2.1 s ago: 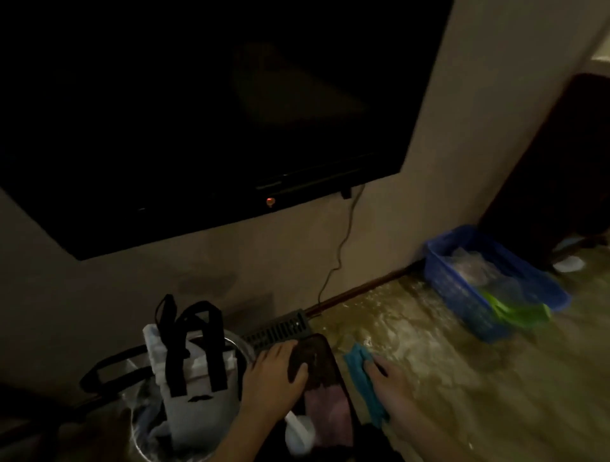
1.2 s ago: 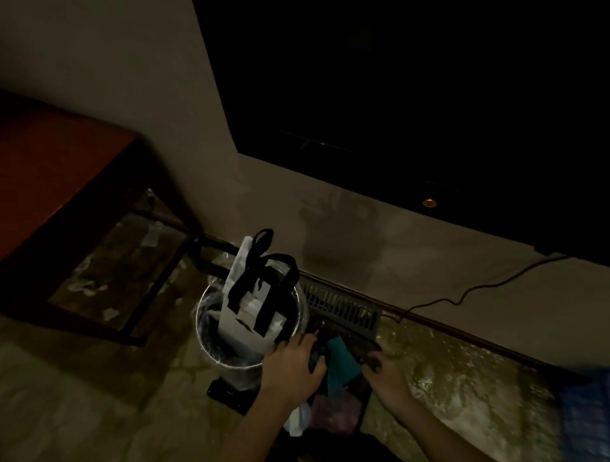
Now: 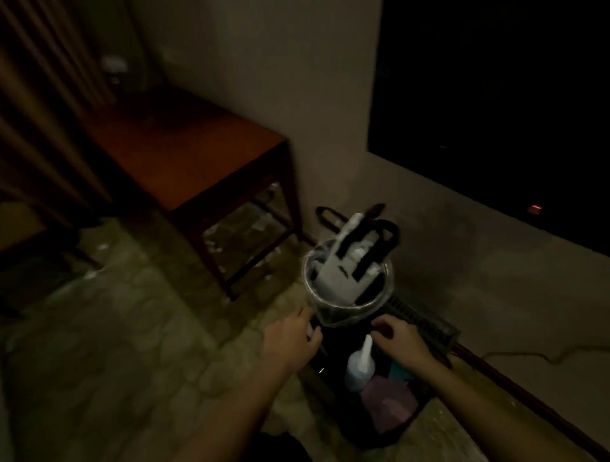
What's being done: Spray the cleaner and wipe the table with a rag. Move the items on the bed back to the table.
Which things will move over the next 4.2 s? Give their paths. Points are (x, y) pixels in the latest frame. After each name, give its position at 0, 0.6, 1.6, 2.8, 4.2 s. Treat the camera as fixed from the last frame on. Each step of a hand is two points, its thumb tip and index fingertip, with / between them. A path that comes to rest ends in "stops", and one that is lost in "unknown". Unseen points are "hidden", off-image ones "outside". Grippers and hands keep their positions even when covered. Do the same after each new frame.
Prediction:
left hand: (322, 322)/(315, 308) (54, 438)/(51, 422) outside outside outside
right hand: (372, 332)/(370, 324) (117, 384)/(121, 377) outside outside outside

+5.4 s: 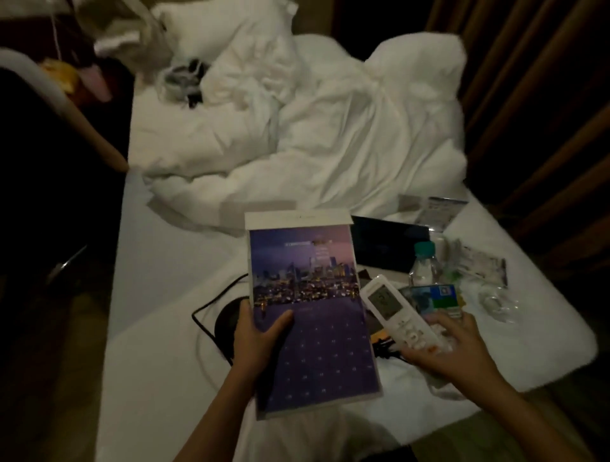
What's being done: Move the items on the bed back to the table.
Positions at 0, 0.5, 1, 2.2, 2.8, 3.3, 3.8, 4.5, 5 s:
purple calendar stand: (310, 312) (444, 357) outside hidden hidden hidden hidden hidden hidden
white remote control: (404, 319) outside hidden hidden hidden hidden hidden hidden hidden
water bottle with teal cap: (436, 307) outside hidden hidden hidden hidden hidden hidden hidden
left hand: (291, 314)/(269, 304) (402, 335)/(373, 297) outside unknown
right hand: (402, 355)/(418, 327) outside unknown

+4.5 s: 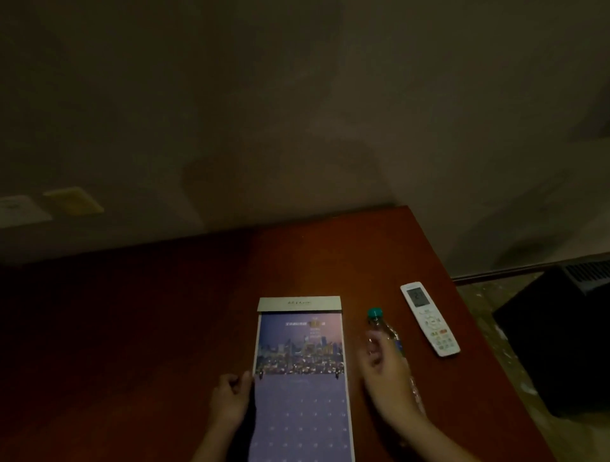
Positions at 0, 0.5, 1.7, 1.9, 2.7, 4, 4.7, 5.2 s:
purple calendar stand: (301, 381) (297, 383) (292, 289) (290, 293) (255, 238) (253, 244) (256, 245) (227, 246)
water bottle with teal cap: (398, 360) (398, 360) (398, 360) (398, 360) (398, 360) (380, 365) (349, 278) (329, 253)
left hand: (249, 370)/(240, 378) (207, 396)/(209, 399) (192, 362)/(196, 364) (202, 362)/(206, 364) (192, 337)/(195, 335) (252, 343)/(250, 338) (227, 258)/(213, 246) (194, 257)/(184, 250)
right hand: (359, 353)/(363, 331) (319, 389)/(339, 383) (315, 308)/(313, 303) (316, 308)/(314, 298) (282, 243)/(282, 221) (359, 367)/(392, 323) (336, 274)/(367, 243) (317, 261)/(341, 233)

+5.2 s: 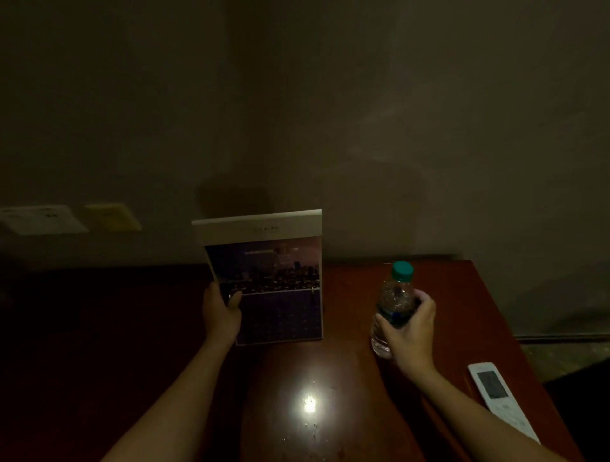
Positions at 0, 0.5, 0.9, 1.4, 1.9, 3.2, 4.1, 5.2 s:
purple calendar stand: (270, 281) (266, 280) (261, 277) (253, 278) (253, 278) (253, 278) hidden hidden
white remote control: (504, 405) (504, 405) (504, 405) (488, 393) (504, 387) (558, 458) hidden hidden
water bottle with teal cap: (393, 311) (354, 268) (345, 265) (345, 265) (345, 265) (345, 265) hidden hidden
left hand: (236, 293)/(226, 282) (235, 289)/(225, 275) (231, 287)/(220, 280) (290, 348)/(256, 330) (342, 372)/(326, 347) outside unknown
right hand: (378, 319)/(409, 290) (340, 275)/(369, 255) (350, 310)/(382, 278) (479, 407)/(513, 381) (490, 394)/(525, 374) outside unknown

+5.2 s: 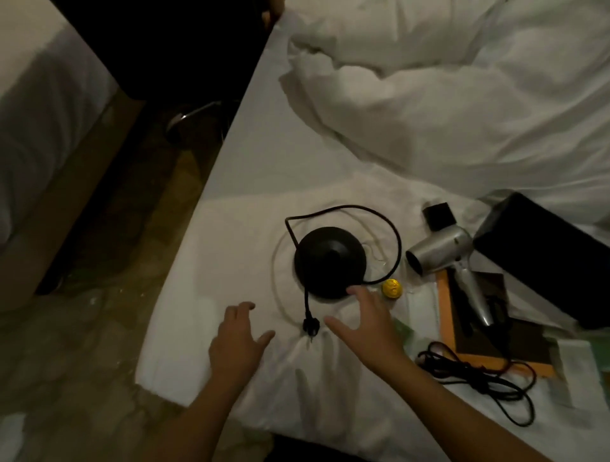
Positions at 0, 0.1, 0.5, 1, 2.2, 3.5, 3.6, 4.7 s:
black round kettle base with cord: (330, 262) (330, 262) (330, 262) (315, 262) (482, 368) (523, 397) (532, 410) (554, 421)
bunch of small items (green packet, gold tin, pens): (396, 310) (396, 310) (396, 310) (396, 310) (384, 311) (390, 338) (388, 337) (443, 309)
left hand: (274, 326)/(251, 302) (272, 314)/(252, 295) (268, 282)/(260, 268) (262, 280)/(257, 267) (383, 302)/(384, 258) (407, 349)/(377, 316) (403, 344)/(374, 314) (462, 325)/(442, 306)
right hand: (326, 315)/(344, 287) (302, 299)/(322, 273) (345, 274)/(356, 257) (313, 268)/(349, 255) (491, 376)/(499, 375) (539, 421)/(535, 402) (558, 441)/(542, 413) (588, 449)/(563, 428)

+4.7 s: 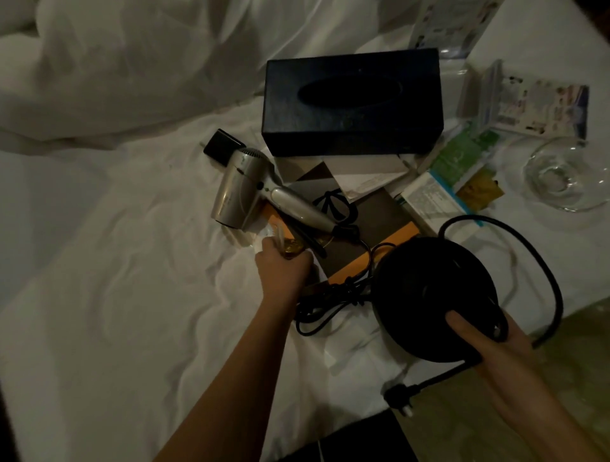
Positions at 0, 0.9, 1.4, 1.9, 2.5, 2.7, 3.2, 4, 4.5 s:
black round kettle base with cord: (435, 299) (406, 283) (372, 298) outside hidden hidden hidden hidden hidden
bunch of small items (green packet, gold tin, pens): (290, 250) (292, 278) (252, 303) outside hidden hidden hidden hidden hidden
left hand: (314, 254)/(293, 243) (295, 249)/(291, 251) (267, 267)/(262, 265) outside unknown
right hand: (462, 325)/(460, 287) (423, 308)/(428, 272) (383, 315)/(409, 283) unknown

